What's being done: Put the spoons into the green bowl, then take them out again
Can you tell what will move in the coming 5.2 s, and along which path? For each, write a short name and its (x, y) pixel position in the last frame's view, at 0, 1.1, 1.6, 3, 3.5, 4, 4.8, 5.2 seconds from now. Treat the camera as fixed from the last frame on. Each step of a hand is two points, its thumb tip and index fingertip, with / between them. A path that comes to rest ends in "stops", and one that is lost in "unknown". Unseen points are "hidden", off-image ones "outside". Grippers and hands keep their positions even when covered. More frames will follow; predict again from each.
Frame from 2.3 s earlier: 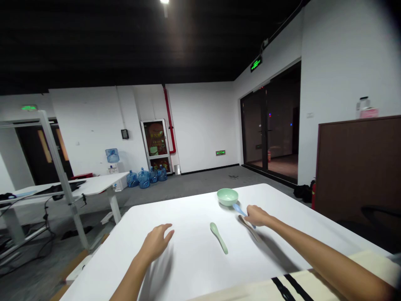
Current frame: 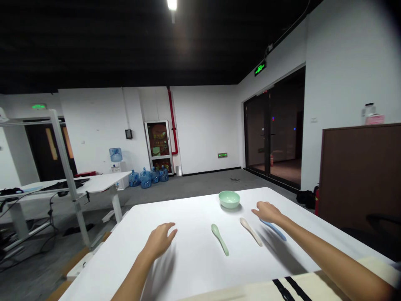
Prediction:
beige plastic spoon: (251, 231) (251, 231) (251, 231) (231, 197) (231, 199) (231, 200) (234, 204) (234, 204)
right hand: (254, 210)/(259, 212) (235, 221)/(236, 216) (245, 218)/(251, 219) (232, 198)/(234, 197) unknown

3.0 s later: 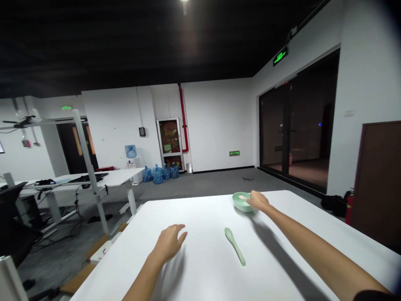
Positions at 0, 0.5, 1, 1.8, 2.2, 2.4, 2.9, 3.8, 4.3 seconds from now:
beige plastic spoon: (248, 201) (247, 202) (246, 203) (252, 208) (252, 208) (252, 208) (252, 208) (248, 205) (246, 203)

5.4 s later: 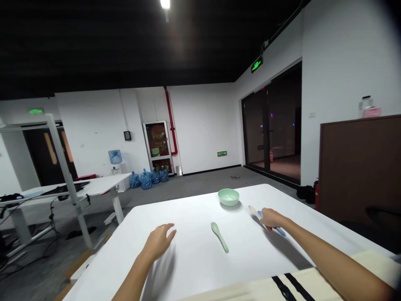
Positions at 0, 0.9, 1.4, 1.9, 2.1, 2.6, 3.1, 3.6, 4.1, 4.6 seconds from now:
blue plastic spoon: (273, 224) (273, 224) (273, 224) (265, 215) (252, 212) (240, 226) (242, 228) stops
right hand: (265, 224)/(269, 229) (268, 231)/(269, 231) (269, 220)/(270, 218) (268, 220)/(267, 216) (255, 218)/(258, 219) (244, 231)/(247, 231) (245, 235)/(247, 232) (236, 206)/(242, 208) (248, 216)/(248, 204) (248, 217)/(249, 205)

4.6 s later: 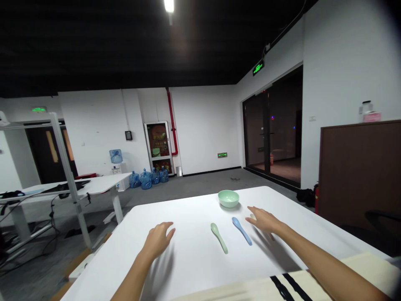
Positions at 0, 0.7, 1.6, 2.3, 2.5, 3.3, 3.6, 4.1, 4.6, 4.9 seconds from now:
beige plastic spoon: (260, 224) (260, 224) (247, 202) (230, 197) (230, 199) (233, 201) stops
right hand: (247, 218)/(248, 207) (257, 220)/(263, 220) (252, 209)/(254, 210) (230, 198)/(235, 196) (230, 200)/(234, 197) (233, 196)/(237, 197) (239, 208)/(243, 202) (243, 216)/(245, 208) (241, 207)/(243, 206) (235, 199)/(239, 200)

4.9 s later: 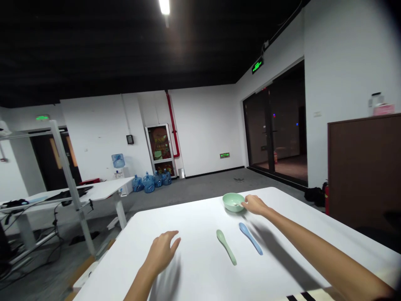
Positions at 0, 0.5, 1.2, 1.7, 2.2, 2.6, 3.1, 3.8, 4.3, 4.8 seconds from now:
beige plastic spoon: (239, 204) (236, 203) (233, 199) (226, 220) (228, 234) (228, 237) (228, 239) (229, 243) stops
green plastic spoon: (226, 247) (226, 247) (226, 247) (226, 247) (226, 247) (226, 247) (226, 247) (226, 247) (226, 245) (230, 221)
right hand: (242, 203)/(246, 204) (236, 202)/(239, 200) (232, 199)/(236, 199) (229, 224)/(234, 228) (233, 239)/(235, 240) (234, 243)/(235, 243) (236, 246)/(237, 246) (231, 238)/(235, 240) (230, 251)/(227, 241) (235, 227)/(240, 232)

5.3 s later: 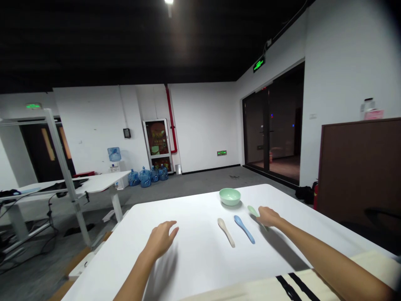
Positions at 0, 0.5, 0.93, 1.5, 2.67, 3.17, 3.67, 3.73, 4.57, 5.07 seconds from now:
beige plastic spoon: (226, 232) (226, 232) (226, 232) (226, 232) (226, 232) (226, 232) (224, 229) (224, 228) (230, 194) (229, 196)
right hand: (260, 219)/(261, 218) (264, 224)/(263, 221) (265, 225)/(263, 222) (249, 207)/(254, 208) (233, 222)/(233, 211) (227, 217)/(232, 219) unknown

